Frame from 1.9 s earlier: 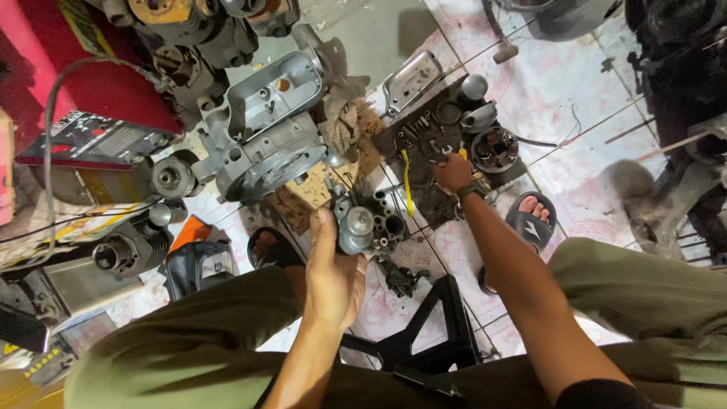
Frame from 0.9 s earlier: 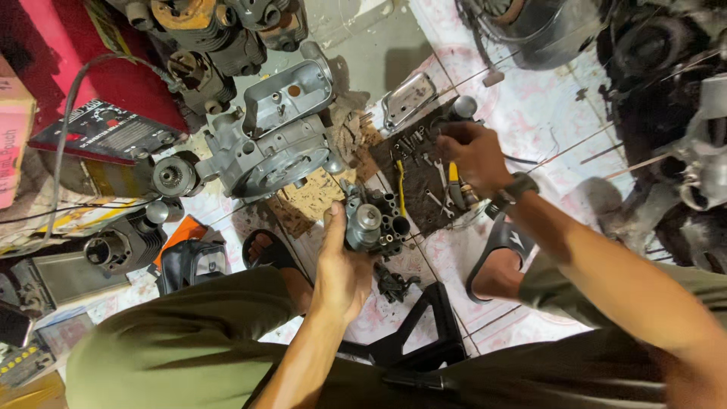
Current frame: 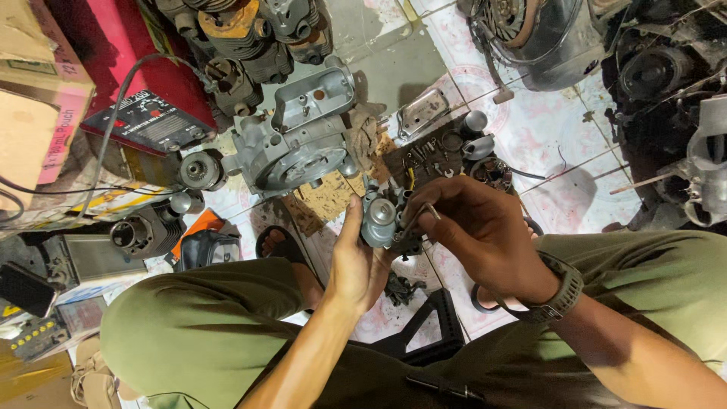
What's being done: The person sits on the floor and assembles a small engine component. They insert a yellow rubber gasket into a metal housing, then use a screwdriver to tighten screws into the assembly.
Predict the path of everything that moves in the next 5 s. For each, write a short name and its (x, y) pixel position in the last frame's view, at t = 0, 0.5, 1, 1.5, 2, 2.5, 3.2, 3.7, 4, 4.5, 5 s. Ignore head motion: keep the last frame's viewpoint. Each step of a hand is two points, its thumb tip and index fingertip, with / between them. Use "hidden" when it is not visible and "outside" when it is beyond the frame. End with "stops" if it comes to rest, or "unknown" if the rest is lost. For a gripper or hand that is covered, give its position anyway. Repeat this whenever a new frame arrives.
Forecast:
L-shaped metal hex key: (420, 216) (416, 221) (409, 226) (414, 225) (412, 244) (407, 241) (410, 237) (415, 242) (410, 241) (414, 252) (417, 258)
left hand: (355, 199)/(403, 198) (353, 199)/(395, 210) (349, 198)/(395, 208) (349, 200)/(389, 219) (354, 199)/(391, 198) (352, 200)/(390, 220) (355, 202)/(370, 199) (357, 201)/(387, 196) (355, 202)/(383, 189) (357, 201)/(397, 223) (361, 204)/(395, 211)
right hand: (425, 217)/(418, 209) (427, 223)/(417, 213) (414, 235)/(411, 226) (412, 239)/(407, 230) (413, 242)/(415, 234) (408, 246)/(408, 239) (414, 235)/(429, 224) (423, 251)/(418, 223) (415, 242)/(442, 241) (445, 269)/(416, 263) (411, 286)/(411, 251)

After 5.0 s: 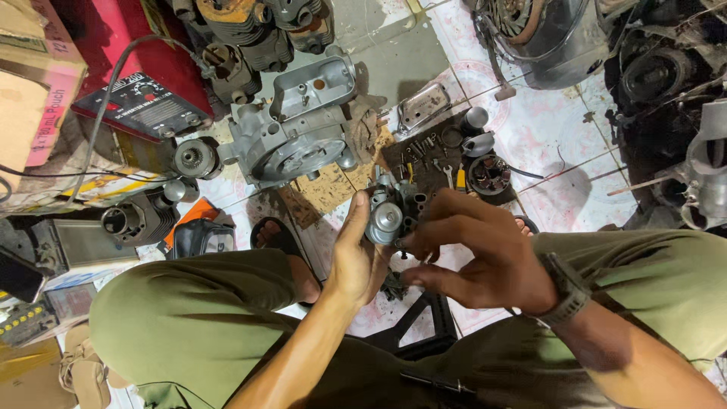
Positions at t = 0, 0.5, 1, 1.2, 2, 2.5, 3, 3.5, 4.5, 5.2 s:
L-shaped metal hex key: (418, 252) (420, 232) (419, 236) (418, 240) (422, 239) (424, 244) (423, 225) (416, 232) (419, 238) (421, 231)
left hand: (361, 196)/(395, 204) (379, 206)/(380, 203) (379, 206)/(380, 194) (378, 205)/(382, 193) (380, 198)/(386, 208) (389, 208)/(390, 192) (377, 201)/(379, 185) (378, 199)/(379, 192) (388, 210)/(352, 195) (381, 200)/(390, 196)
right hand: (411, 280)/(411, 245) (433, 214)/(433, 194) (425, 237)/(416, 212) (419, 247)/(441, 222) (439, 257)/(407, 239) (419, 251)/(461, 249) (433, 241)/(418, 209) (426, 223)/(464, 237) (427, 217)/(463, 241) (431, 226)/(457, 220)

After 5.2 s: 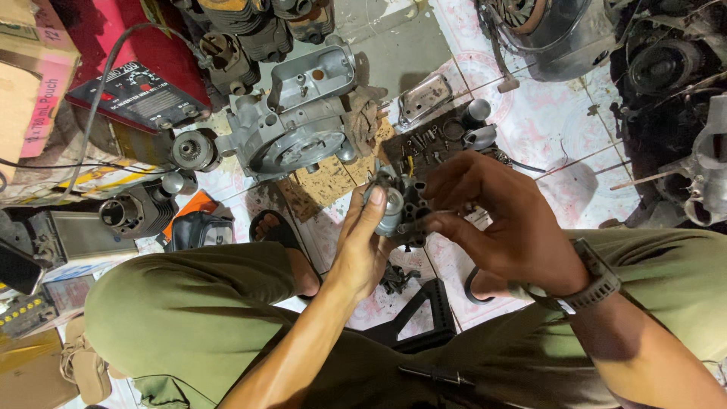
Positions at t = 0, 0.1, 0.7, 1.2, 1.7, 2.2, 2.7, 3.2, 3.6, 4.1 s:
L-shaped metal hex key: (419, 226) (417, 228) (417, 235) (421, 221) (415, 227) (417, 237) (422, 236) (428, 229) (435, 233) (449, 224)
left hand: (379, 194)/(389, 190) (379, 196)/(382, 189) (379, 197)/(391, 184) (378, 199)/(383, 194) (380, 197)/(381, 189) (380, 196)/(398, 193) (391, 206)/(353, 193) (410, 209)/(370, 178) (416, 212)/(376, 182) (406, 207)/(389, 186)
right hand: (429, 222)/(457, 215) (428, 214)/(465, 226) (438, 254)/(433, 239) (436, 228)/(422, 201) (425, 216)/(471, 230) (441, 255)/(429, 241) (432, 203)/(451, 218) (446, 234)/(431, 216) (455, 242)/(441, 219) (446, 240)/(461, 220)

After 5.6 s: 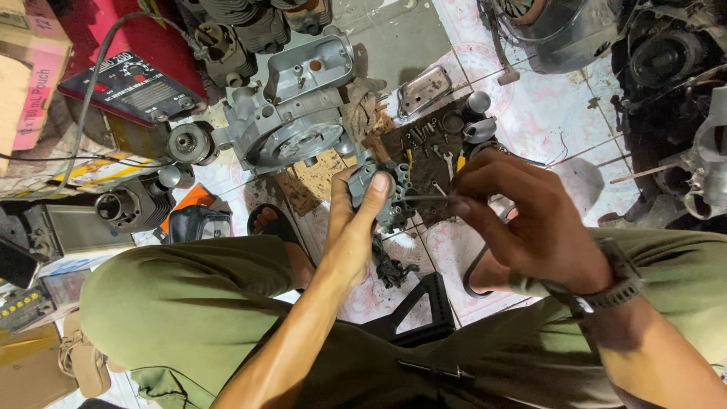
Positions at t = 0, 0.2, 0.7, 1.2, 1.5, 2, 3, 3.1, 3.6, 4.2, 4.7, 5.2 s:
gray metal carburetor: (381, 192) (387, 196) (393, 203) (399, 209) (403, 213) (401, 213) (362, 196) (362, 196) (374, 196) (385, 206) (391, 223) (402, 234)
L-shaped metal hex key: (429, 199) (429, 212) (430, 217) (430, 227) (429, 232) (431, 224) (421, 207) (420, 207) (431, 203) (421, 222) (420, 231) (430, 245)
left hand: (378, 183)/(336, 175) (377, 184)/(374, 171) (387, 189)/(376, 168) (374, 177)/(391, 170) (382, 181)/(371, 176) (381, 179)/(394, 188) (363, 190)/(339, 181) (361, 188)/(322, 174) (352, 173)/(323, 175) (369, 175)/(378, 184) (386, 179)/(371, 184) (401, 193)/(407, 192)
right hand: (453, 206)/(458, 201) (455, 208)/(446, 204) (450, 215)/(444, 214) (485, 228)/(450, 229) (469, 213)/(453, 235) (441, 231)/(439, 200) (444, 192)/(437, 193) (440, 195)/(436, 191) (462, 201)/(453, 197) (450, 217)/(440, 214) (465, 225)/(443, 227) (462, 292)/(432, 216)

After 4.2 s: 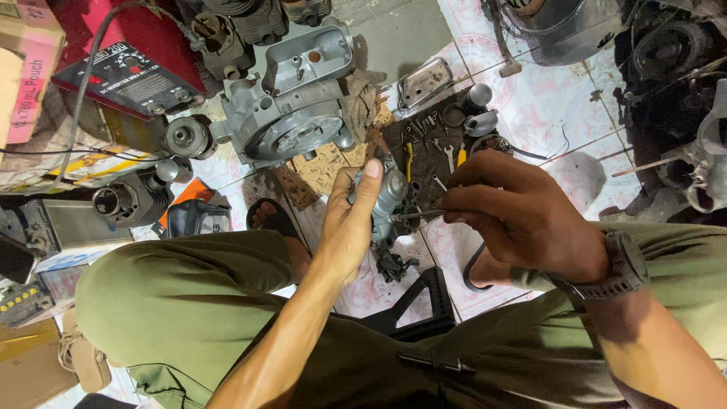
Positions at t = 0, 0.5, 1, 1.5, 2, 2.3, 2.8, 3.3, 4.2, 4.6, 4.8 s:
gray metal carburetor: (387, 199) (393, 217) (404, 227) (398, 227) (393, 218) (391, 208) (381, 194) (384, 188) (380, 186) (373, 215) (374, 208)
L-shaped metal hex key: (425, 215) (424, 224) (434, 238) (430, 239) (424, 230) (425, 221) (482, 131) (445, 137) (454, 142) hidden hidden
left hand: (371, 167)/(380, 177) (388, 171)/(373, 177) (404, 185)/(409, 185) (395, 182)/(409, 195) (382, 178)/(388, 210) (375, 170)/(383, 202) (363, 158)/(371, 173) (366, 166)/(368, 174) (354, 167)/(363, 165) (342, 200)/(329, 193) (347, 187)/(339, 188)
right hand: (455, 210)/(444, 206) (470, 218)/(447, 220) (467, 285)/(435, 208) (460, 255)/(450, 219) (443, 229)/(451, 216) (438, 231)/(440, 211) (483, 101)/(488, 109) (441, 138)/(442, 140) (459, 142)/(454, 138) (458, 147)/(458, 142) (449, 145)/(452, 135)

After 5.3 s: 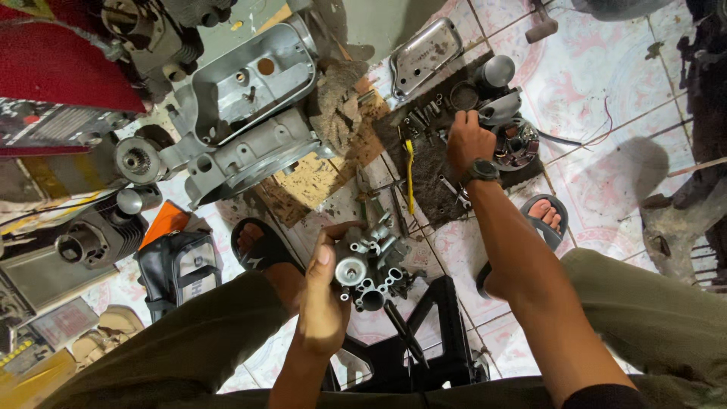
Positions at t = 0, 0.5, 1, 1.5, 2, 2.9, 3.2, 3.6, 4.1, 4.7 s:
gray metal carburetor: (366, 266) (364, 335) (353, 389) (371, 382) (368, 377) (387, 365) (393, 357) (390, 352) (389, 352) (385, 359)
left hand: (323, 247)/(362, 228) (400, 394)/(360, 288) outside/(336, 339) outside/(360, 329) (418, 404)/(353, 327) (428, 403)/(381, 326) (430, 393)/(389, 322) (426, 391)/(388, 320) (424, 387)/(390, 322) (426, 400)/(390, 328)
right hand: (459, 122)/(460, 125) (440, 146)/(447, 139) outside outside outside outside/(444, 384) outside outside outside outside

